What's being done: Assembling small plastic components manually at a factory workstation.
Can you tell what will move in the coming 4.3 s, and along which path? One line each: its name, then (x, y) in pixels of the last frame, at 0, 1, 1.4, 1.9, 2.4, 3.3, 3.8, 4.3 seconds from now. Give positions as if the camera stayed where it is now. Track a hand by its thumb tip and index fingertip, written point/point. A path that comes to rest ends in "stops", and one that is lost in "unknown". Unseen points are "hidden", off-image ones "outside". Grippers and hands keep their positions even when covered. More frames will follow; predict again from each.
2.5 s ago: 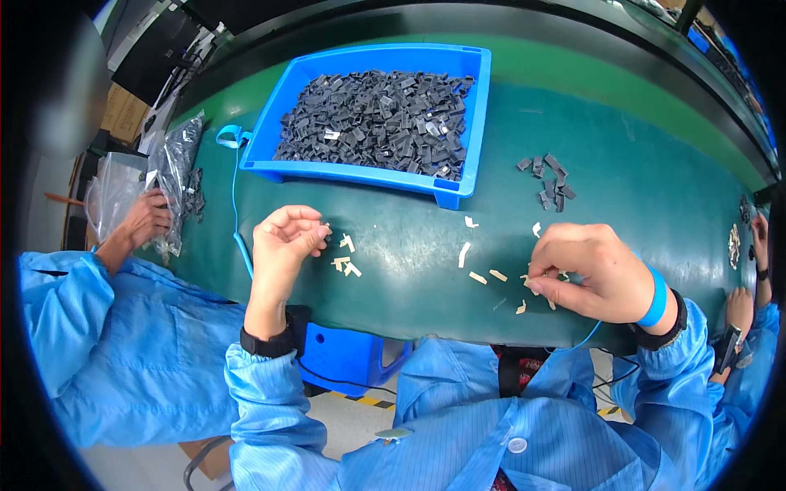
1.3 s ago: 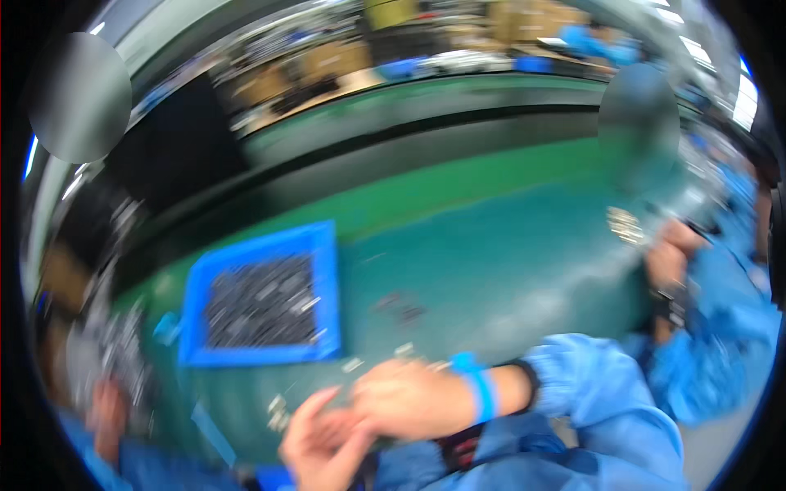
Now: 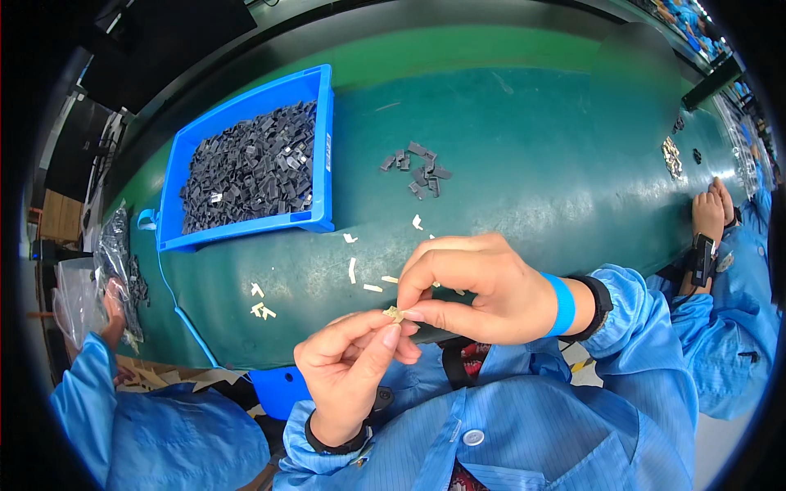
black adhesive film with cream backing: (394, 314) (366, 303) (387, 292) (377, 298) (371, 296) (356, 296) (361, 328) hidden
left hand: (390, 331)/(396, 315) (361, 316)/(370, 308) (377, 302)/(392, 298) (367, 311)/(373, 289) (370, 309)/(366, 293) (364, 309)/(356, 305) (375, 337)/(368, 334) (380, 305)/(371, 287)
right hand: (415, 316)/(412, 304) (440, 246)/(442, 240) (418, 303)/(409, 289) (400, 301)/(399, 295) (389, 303)/(386, 297) (427, 242)/(426, 238) (382, 324)/(380, 314) (421, 236)/(426, 234)

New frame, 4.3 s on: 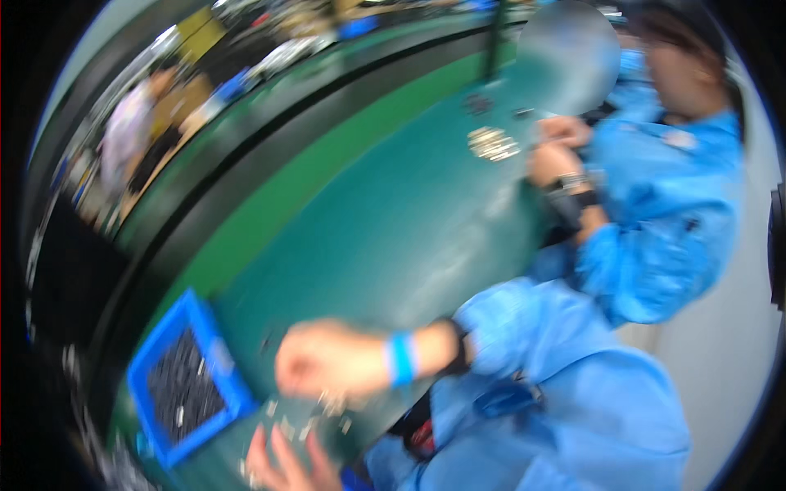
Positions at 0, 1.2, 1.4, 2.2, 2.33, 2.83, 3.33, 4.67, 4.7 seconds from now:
black adhesive film with cream backing: hidden hidden (272, 304) (274, 389) (276, 401) (279, 408) (293, 418) stops
small dark gray plastic housing: hidden hidden (291, 341) (297, 421) (309, 425) (306, 428) (302, 427) stops
left hand: (299, 435)/(279, 428) (324, 417)/(294, 401) (288, 417)/(273, 399) (288, 428)/(288, 402) (291, 430)/(291, 403) (305, 437)/(291, 418) (306, 439)/(285, 426) stops
right hand: (293, 384)/(298, 379) (309, 310)/(286, 293) (298, 338)/(280, 302) (315, 417)/(275, 385) (317, 424)/(276, 396) (316, 427)/(280, 402) (312, 420)/(301, 416) (306, 423)/(305, 417) (305, 423)/(305, 417)

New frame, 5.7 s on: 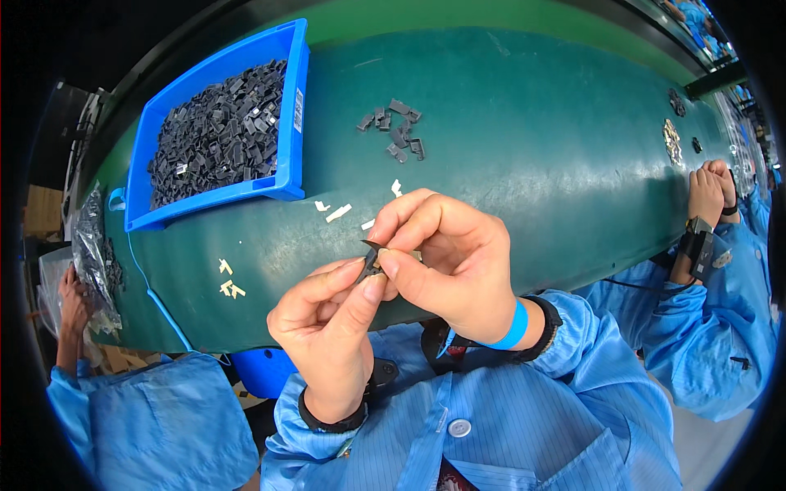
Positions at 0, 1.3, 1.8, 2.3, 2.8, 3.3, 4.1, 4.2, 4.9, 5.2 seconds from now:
black adhesive film with cream backing: (373, 245) (364, 240) (365, 240) (364, 233) (356, 239) hidden hidden hidden hidden (383, 261)
small dark gray plastic housing: (370, 263) (363, 259) (361, 250) (367, 249) (355, 254) hidden hidden hidden hidden (381, 275)
left hand: (373, 291)/(350, 266) (359, 276)/(346, 252) (358, 268)/(342, 245) (368, 271)/(352, 248) (359, 276)/(342, 253) (336, 242)/(332, 217) (351, 240)/(349, 199) (350, 237)/(347, 192) (384, 260)/(391, 231) (371, 289)/(367, 255)
right hand: (383, 266)/(394, 253) (384, 251)/(387, 247) (387, 243)/(387, 239) (386, 240)/(385, 236) (374, 253)/(379, 245) (363, 238)/(371, 241) (418, 319)/(415, 304) (416, 309)/(413, 296) (373, 287)/(372, 270) (412, 277)/(415, 267)

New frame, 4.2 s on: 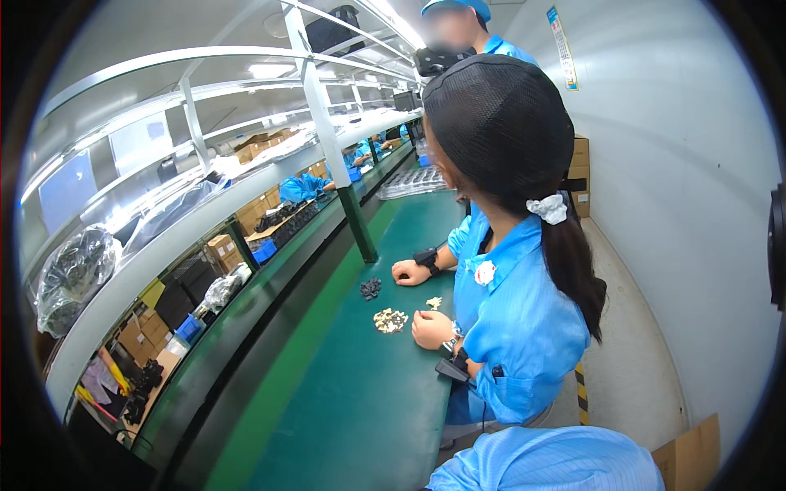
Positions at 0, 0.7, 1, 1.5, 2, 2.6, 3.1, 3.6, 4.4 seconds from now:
right hand: outside outside outside outside outside outside outside outside (378, 332)/(380, 332)

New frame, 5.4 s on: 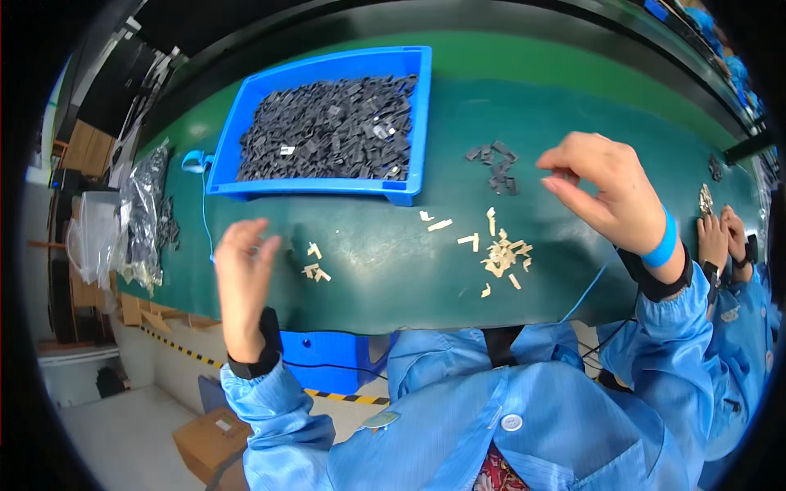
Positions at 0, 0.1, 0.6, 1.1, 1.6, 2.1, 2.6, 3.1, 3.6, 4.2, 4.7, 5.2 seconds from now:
black adhesive film with cream backing: (314, 250) (314, 250) (316, 250) (322, 245) (498, 320) (518, 279) (504, 290) (497, 289) (484, 263) (507, 273) (507, 269) (518, 258)
left hand: (271, 239)/(262, 217) (298, 262)/(290, 241) (308, 258)/(304, 248) (312, 248)/(310, 243) (472, 317)/(470, 284) (480, 291)/(488, 279) (482, 298)/(482, 287) (471, 297)/(474, 290) (459, 274)/(467, 269) (473, 282)/(483, 269) (474, 283)/(481, 267) (472, 263)/(484, 250)
right hand: (553, 187)/(551, 169) (540, 210)/(535, 196) (515, 257)/(507, 242) (497, 277)/(491, 262) (489, 316)/(488, 306) (524, 276)/(523, 263) (509, 293)/(507, 277) (516, 260)/(522, 250) (513, 253)/(507, 239) (503, 283)/(503, 273) (498, 281)/(495, 269) (518, 259)/(512, 255)

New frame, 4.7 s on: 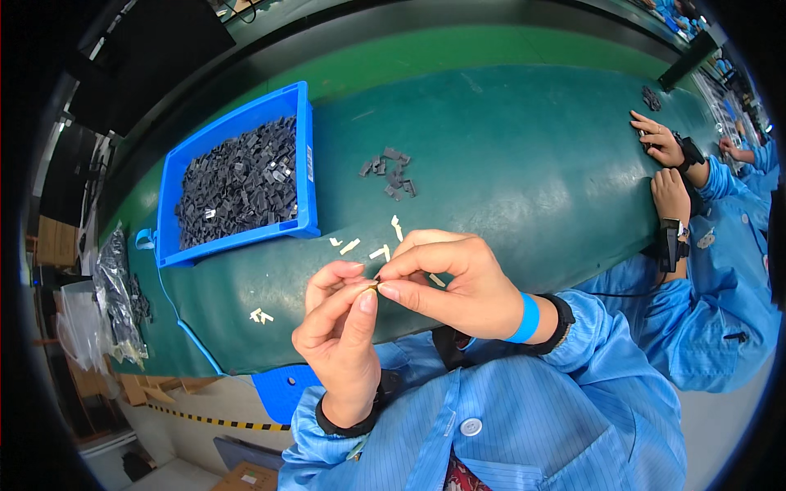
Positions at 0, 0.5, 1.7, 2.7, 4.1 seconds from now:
left hand: (367, 299)/(371, 283) (358, 282)/(366, 267) (377, 305)/(398, 301) (374, 288)/(368, 262) (362, 310)/(382, 288)
right hand: (392, 291)/(386, 281) (409, 265)/(402, 263) (398, 275)/(393, 275) (409, 198)/(394, 159) (405, 334)/(400, 329)

